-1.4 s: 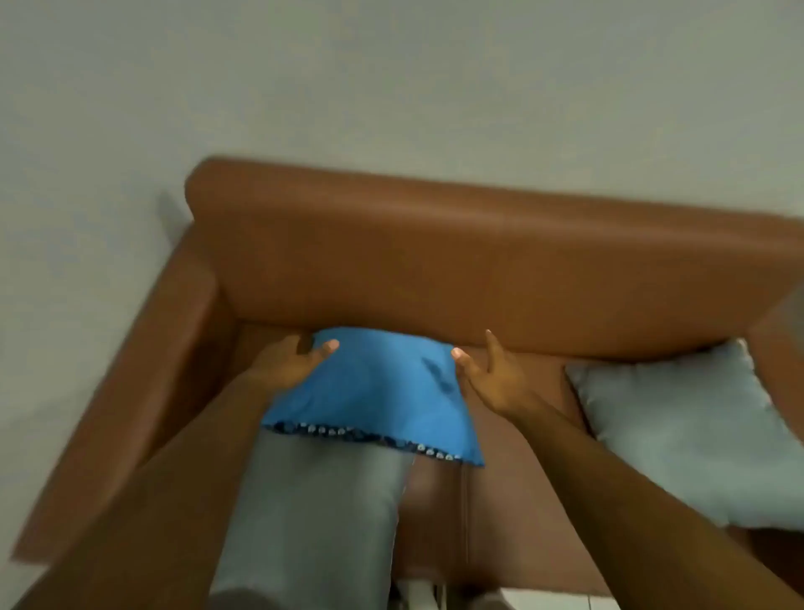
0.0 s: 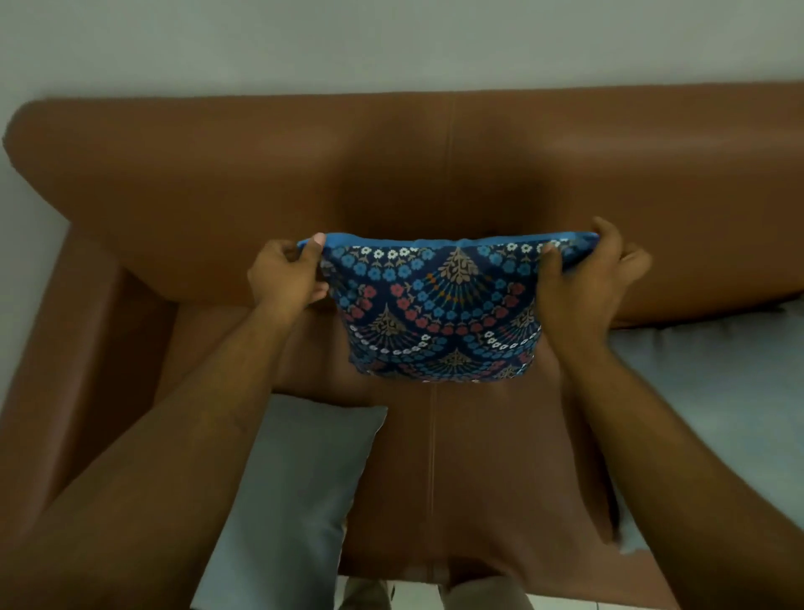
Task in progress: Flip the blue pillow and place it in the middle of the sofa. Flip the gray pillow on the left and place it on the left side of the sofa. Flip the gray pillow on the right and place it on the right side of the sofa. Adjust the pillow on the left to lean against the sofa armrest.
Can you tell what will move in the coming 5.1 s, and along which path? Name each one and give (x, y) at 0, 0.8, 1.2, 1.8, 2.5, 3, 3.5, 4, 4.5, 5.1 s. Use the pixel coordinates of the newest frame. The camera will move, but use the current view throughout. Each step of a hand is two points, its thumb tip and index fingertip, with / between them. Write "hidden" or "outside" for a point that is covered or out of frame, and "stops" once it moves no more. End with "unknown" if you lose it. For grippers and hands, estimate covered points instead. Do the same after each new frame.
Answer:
gray pillow with floral front: (286, 503) (296, 491) (244, 393) (266, 276) (246, 305) (246, 305) (246, 305) (246, 305) (246, 305) (244, 289)
gray pillow with floral front: (722, 409) (722, 409) (722, 409) (722, 409) (722, 409) (722, 409) (668, 430) (706, 306) (690, 320) (690, 320)
left hand: (318, 234)/(302, 247) (173, 489)/(149, 478) outside/(42, 395) (43, 218)/(51, 214) (321, 419)/(314, 394) (641, 435)/(585, 425) (706, 414)/(642, 418) (743, 225)/(666, 211) (666, 252)/(612, 207) (203, 302)/(179, 215)
right hand: (551, 247)/(595, 225) (281, 505)/(329, 491) (180, 370)/(214, 374) (280, 220)/(280, 227) (468, 442)/(507, 439) outside outside outside outside (258, 356)/(308, 313)

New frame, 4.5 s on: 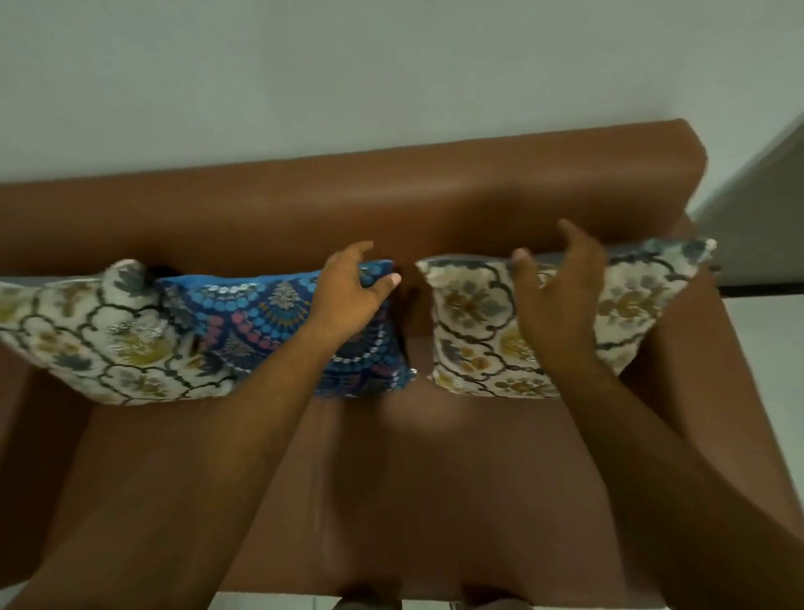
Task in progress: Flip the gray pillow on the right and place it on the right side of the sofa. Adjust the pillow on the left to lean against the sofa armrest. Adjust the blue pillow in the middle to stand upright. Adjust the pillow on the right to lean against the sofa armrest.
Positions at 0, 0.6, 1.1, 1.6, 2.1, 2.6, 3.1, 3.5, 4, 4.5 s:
blue patterned pillow: (286, 327) (286, 327) (286, 327) (286, 327) (286, 327) (300, 325) (302, 309) (279, 316) stops
gray pillow with floral front: (107, 337) (47, 335) outside (4, 324) (26, 334) (26, 334) (26, 334) (26, 334) hidden hidden
gray pillow with floral front: (546, 321) (546, 321) (546, 321) (546, 321) (546, 321) (546, 321) (546, 321) (546, 321) (535, 326) (568, 304)
left hand: (398, 272)/(370, 240) (77, 339)/(62, 270) outside outside (138, 380)/(124, 328) (253, 352)/(218, 304) (228, 350)/(206, 307) (308, 349)/(287, 288) (543, 341)/(530, 255) (565, 306)/(500, 278)
right hand: (525, 251)/(563, 227) (125, 381)/(182, 343) (56, 289)/(79, 304) (60, 287)/(98, 289) (221, 361)/(253, 376) (326, 310)/(353, 316) (296, 262)/(327, 280) (435, 333)/(451, 348) (632, 307)/(615, 312) (719, 228)/(702, 271)

